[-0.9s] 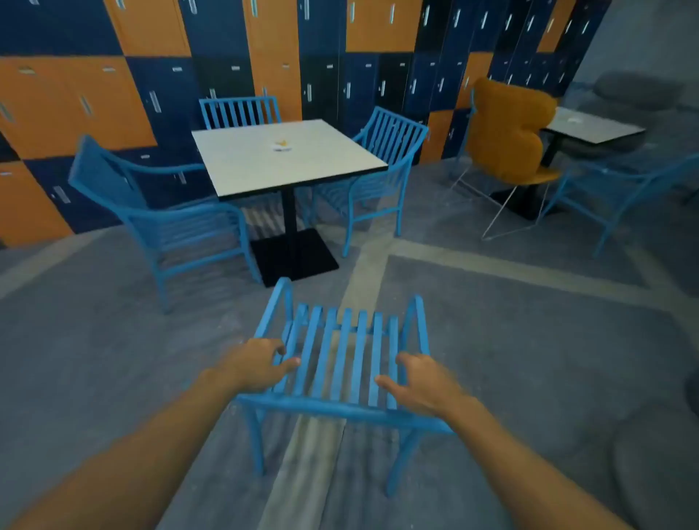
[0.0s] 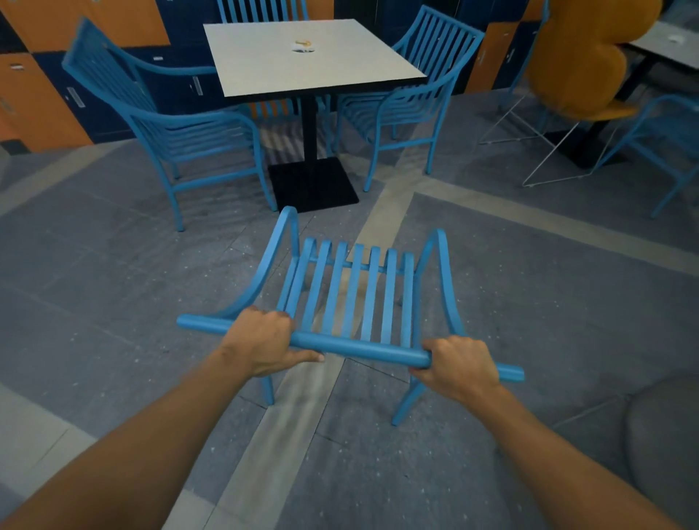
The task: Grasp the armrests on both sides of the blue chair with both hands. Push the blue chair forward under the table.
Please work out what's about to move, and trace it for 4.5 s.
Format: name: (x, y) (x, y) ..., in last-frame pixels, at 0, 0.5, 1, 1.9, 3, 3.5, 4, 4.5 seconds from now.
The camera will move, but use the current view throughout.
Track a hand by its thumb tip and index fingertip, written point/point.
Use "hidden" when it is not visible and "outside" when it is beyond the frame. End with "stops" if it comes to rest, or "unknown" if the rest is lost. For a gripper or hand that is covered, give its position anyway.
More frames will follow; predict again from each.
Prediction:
blue slatted metal armchair: (347, 311) (402, 337) (468, 349) (452, 322) (394, 195) (378, 160) (361, 141) (360, 132)
left hand: (324, 360)/(280, 345) (422, 400)/(364, 385) (505, 412)/(438, 408) (418, 378)/(391, 374) (374, 227)/(353, 228) (361, 187)/(344, 189) (349, 163)/(335, 165) (348, 153)/(336, 154)
right hand: (408, 367)/(430, 360) (494, 382)/(516, 372) (552, 375)/(566, 364) (529, 345)/(543, 339) (452, 211)/(463, 207) (431, 174)/(441, 171) (415, 157)/(423, 152) (412, 144)/(417, 141)

